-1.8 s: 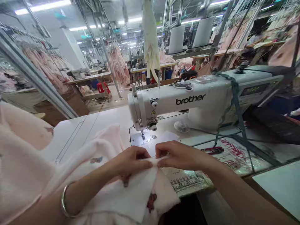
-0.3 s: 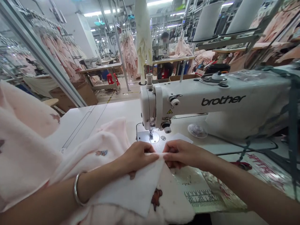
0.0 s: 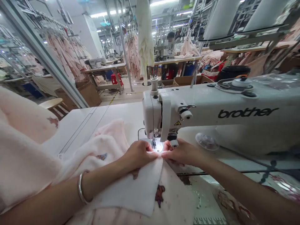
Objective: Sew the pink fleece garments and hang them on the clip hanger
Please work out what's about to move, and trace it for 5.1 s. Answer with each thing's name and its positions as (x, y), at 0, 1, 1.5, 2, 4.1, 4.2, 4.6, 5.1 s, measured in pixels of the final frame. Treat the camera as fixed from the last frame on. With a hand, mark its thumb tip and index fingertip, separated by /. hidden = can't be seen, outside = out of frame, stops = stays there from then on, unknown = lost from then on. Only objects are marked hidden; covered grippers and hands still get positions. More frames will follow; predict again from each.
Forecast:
pink fleece garment with bear print: (108, 175) (108, 171) (108, 170) (108, 166) (109, 167) (108, 166) (109, 166) (84, 202)
left hand: (158, 155)/(149, 158) (151, 146)/(149, 149) (151, 143)/(149, 144) (151, 142)/(150, 140) (144, 136)/(145, 138) (144, 136)/(145, 138) (143, 136)/(143, 139) outside
right hand: (165, 157)/(169, 157) (160, 143)/(159, 145) unknown

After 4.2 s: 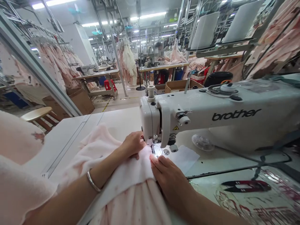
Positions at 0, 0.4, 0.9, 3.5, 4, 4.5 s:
pink fleece garment with bear print: (105, 178) (106, 178) (79, 224) (106, 80) stops
right hand: (159, 172)/(149, 164) (154, 168)/(150, 173) unknown

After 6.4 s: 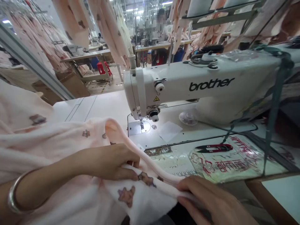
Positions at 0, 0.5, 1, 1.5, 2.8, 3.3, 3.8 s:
pink fleece garment with bear print: (89, 162) (90, 169) (91, 159) (91, 156) (90, 149) (89, 152) (88, 155)
left hand: (135, 173)/(131, 173) (161, 183)/(160, 172) (154, 160)/(149, 159) (152, 156)/(148, 159) (139, 126)/(138, 126) unknown
right hand: (180, 189)/(180, 194) (177, 178)/(179, 178) (161, 159)/(163, 154) (161, 159)/(159, 151) (140, 123)/(145, 126) unknown

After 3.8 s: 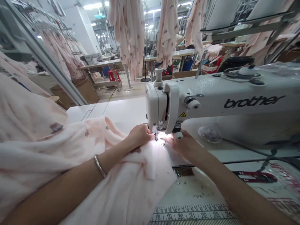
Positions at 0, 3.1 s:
left hand: (153, 137)/(149, 140) (91, 183)/(98, 165)

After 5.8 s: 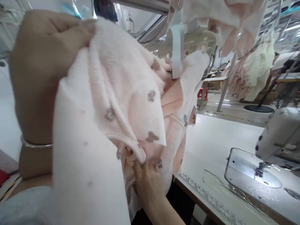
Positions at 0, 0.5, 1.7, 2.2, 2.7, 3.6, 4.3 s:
pink fleece garment with bear print: (127, 119) (176, 156) (173, 142) (182, 135) (179, 138) (191, 142) (192, 142)
right hand: (141, 174)/(136, 168) (265, 152)/(239, 140) (273, 204)/(266, 205) outside outside (279, 221)/outside (293, 224)/(289, 218)

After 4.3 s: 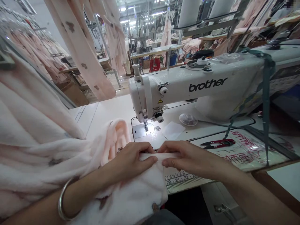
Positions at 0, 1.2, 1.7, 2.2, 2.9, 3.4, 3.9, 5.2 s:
pink fleece garment with bear print: (89, 162) hidden hidden (85, 154) (88, 148) (91, 143) (87, 147) (33, 184)

